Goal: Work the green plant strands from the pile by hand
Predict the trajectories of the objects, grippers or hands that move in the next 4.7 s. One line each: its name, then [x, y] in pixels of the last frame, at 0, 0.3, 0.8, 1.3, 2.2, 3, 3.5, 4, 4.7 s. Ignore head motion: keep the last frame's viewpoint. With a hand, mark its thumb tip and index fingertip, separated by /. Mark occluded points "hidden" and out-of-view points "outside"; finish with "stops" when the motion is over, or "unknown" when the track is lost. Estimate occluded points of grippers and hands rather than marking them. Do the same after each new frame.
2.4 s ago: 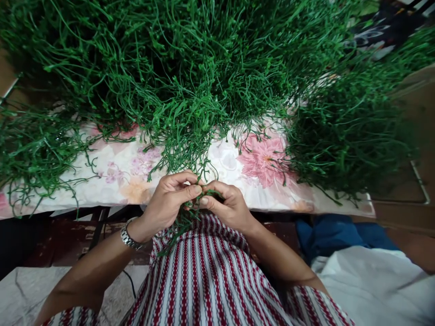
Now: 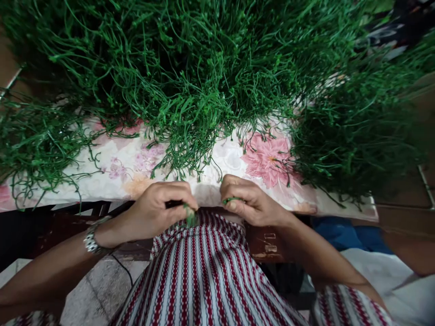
branched green plant stalk: [190, 216] [195, 193] [203, 203] [178, 223] [186, 184] [190, 191] [191, 192] [189, 196] [173, 185]
handful of green plant tips: [229, 200] [212, 184] [214, 203] [362, 172] hidden hidden hidden hidden hidden
handful of green plant tips: hidden hidden hidden hidden hidden hidden [208, 189] [221, 186] [242, 180]
left hand: [188, 206]/[192, 213] [204, 187]/[205, 190] [197, 199]/[202, 207] [172, 210]/[179, 211] [199, 170]/[200, 168] [204, 176]/[203, 175] [202, 176]/[201, 177] [202, 176]/[200, 179] [178, 167]/[177, 167]
right hand: [231, 204]/[232, 209] [211, 185]/[208, 192] [206, 205]/[212, 210] [347, 164]/[338, 165] [368, 131]/[382, 116] [200, 187]/[205, 186] [199, 196]/[209, 190] unknown

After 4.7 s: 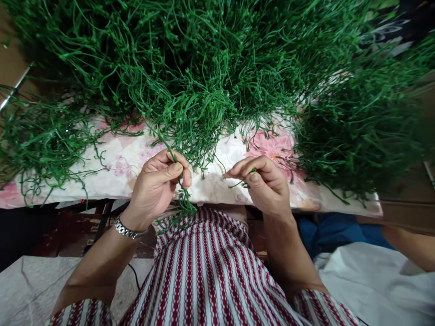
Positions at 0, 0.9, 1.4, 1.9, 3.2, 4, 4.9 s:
branched green plant stalk: [181, 181] [223, 184] [216, 194] [210, 182] [214, 204] [207, 181] [199, 185]
handful of green plant tips: [247, 177] hidden hidden [235, 173] hidden [216, 185] [220, 183]
left hand: [185, 164]/[184, 164] [205, 176]/[210, 169] [224, 205]/[223, 206] [206, 189]/[206, 194] [208, 205]/[205, 214] [207, 185]/[205, 189] [204, 191]/[203, 190]
right hand: [249, 175]/[245, 177] [231, 178]/[227, 183] [224, 184]/[220, 185] [232, 177]/[222, 168] [214, 207]/[214, 213] [207, 193]/[210, 192] [216, 186]/[210, 189]

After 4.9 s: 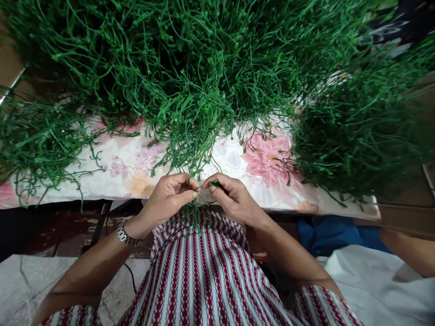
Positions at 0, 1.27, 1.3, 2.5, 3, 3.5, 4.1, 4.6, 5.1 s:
branched green plant stalk: [194, 186] [197, 194] [197, 194] [201, 182] [193, 194] [194, 200] [197, 197] [191, 207] [183, 198]
handful of green plant tips: [214, 184] [210, 200] [210, 200] [212, 188] [209, 193] [213, 196] [214, 191] [211, 202] [368, 172]
left hand: [198, 192]/[197, 191] [200, 195]/[194, 202] [199, 195]/[193, 202] [202, 185]/[200, 188] [201, 185]/[196, 184] [202, 180]/[196, 183] [198, 183]/[193, 182] [199, 188]/[194, 191] [188, 182]/[186, 182]
right hand: [211, 187]/[204, 190] [203, 207]/[211, 211] [203, 208]/[210, 212] [200, 192]/[200, 193] [199, 197]/[197, 197] [202, 198]/[199, 198] [201, 193]/[202, 194] [198, 206]/[198, 207] [372, 155]/[352, 161]

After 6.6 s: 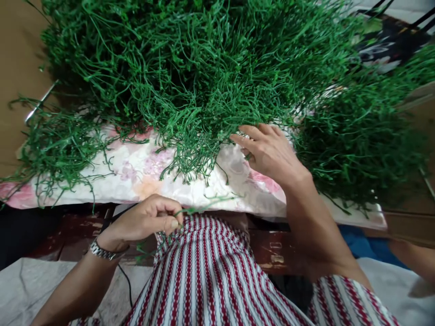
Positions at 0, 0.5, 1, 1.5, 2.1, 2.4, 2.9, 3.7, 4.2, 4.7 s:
branched green plant stalk: [182, 213] [176, 169] [194, 175] [192, 178] [185, 174] [190, 176] [154, 177] [40, 181] hidden hidden
thin green plant sprig: hidden hidden hidden hidden hidden hidden [192, 245] [179, 210] [188, 192] [193, 204]
left hand: [180, 223]/[178, 230] [184, 173]/[181, 175] [202, 187]/[200, 187] [199, 191]/[196, 194] [187, 188]/[188, 193] [190, 190]/[191, 197] [164, 189]/[165, 202] [101, 213]/[113, 211] [163, 216]/[170, 208] [184, 195]/[187, 202]
right hand: [245, 148]/[230, 139] [246, 185]/[236, 163] [200, 200]/[200, 200] [197, 211]/[200, 212] [191, 207]/[188, 189] [186, 216]/[191, 200] [207, 245]/[208, 250] [187, 211]/[190, 212] [200, 197]/[205, 198] [201, 202]/[195, 185]

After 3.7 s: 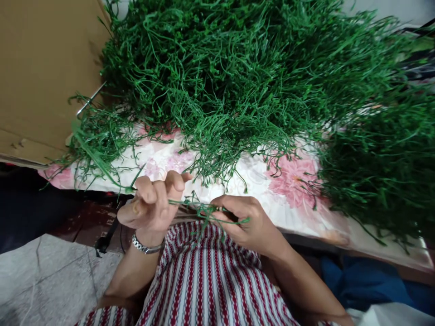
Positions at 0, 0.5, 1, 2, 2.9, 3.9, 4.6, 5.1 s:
thin green plant sprig: [203, 212] [210, 196] [215, 209] [211, 214] [223, 201] [227, 206] [203, 212] [218, 201]
left hand: [146, 203]/[151, 202] [189, 215]/[198, 208] [206, 198]/[209, 205] [203, 199]/[208, 209] [217, 192]/[221, 194] [224, 199]/[230, 203] [202, 204]/[206, 214] [213, 198]/[219, 198]
right hand: [211, 215]/[212, 215] [221, 202]/[226, 204] [223, 207]/[220, 190] [239, 219]/[239, 223] [407, 204]/[379, 189] [233, 201]/[231, 201] [256, 204]/[250, 209] [217, 204]/[217, 198]

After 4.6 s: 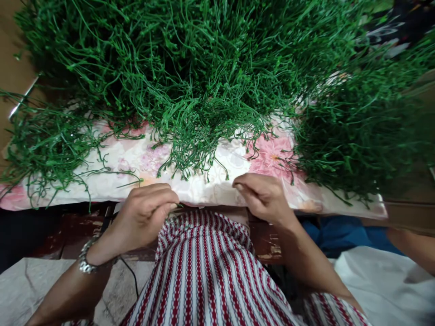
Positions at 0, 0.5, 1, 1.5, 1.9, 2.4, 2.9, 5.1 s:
thin green plant sprig: [181, 206] [196, 192] [194, 194] [194, 228] [191, 214] [196, 188] [193, 191] hidden
left hand: [179, 197]/[185, 207] [190, 190]/[196, 188] [191, 193]/[194, 197] [192, 221]/[187, 232] [188, 190]/[187, 195] [194, 180]/[197, 184] [191, 176]/[187, 180] [189, 137]/[204, 127]
right hand: [235, 188]/[229, 193] [195, 195]/[195, 188] [200, 196]/[196, 197] [205, 227]/[205, 232] [219, 190]/[212, 192] [192, 191]/[193, 193] [195, 197]/[191, 200] unknown

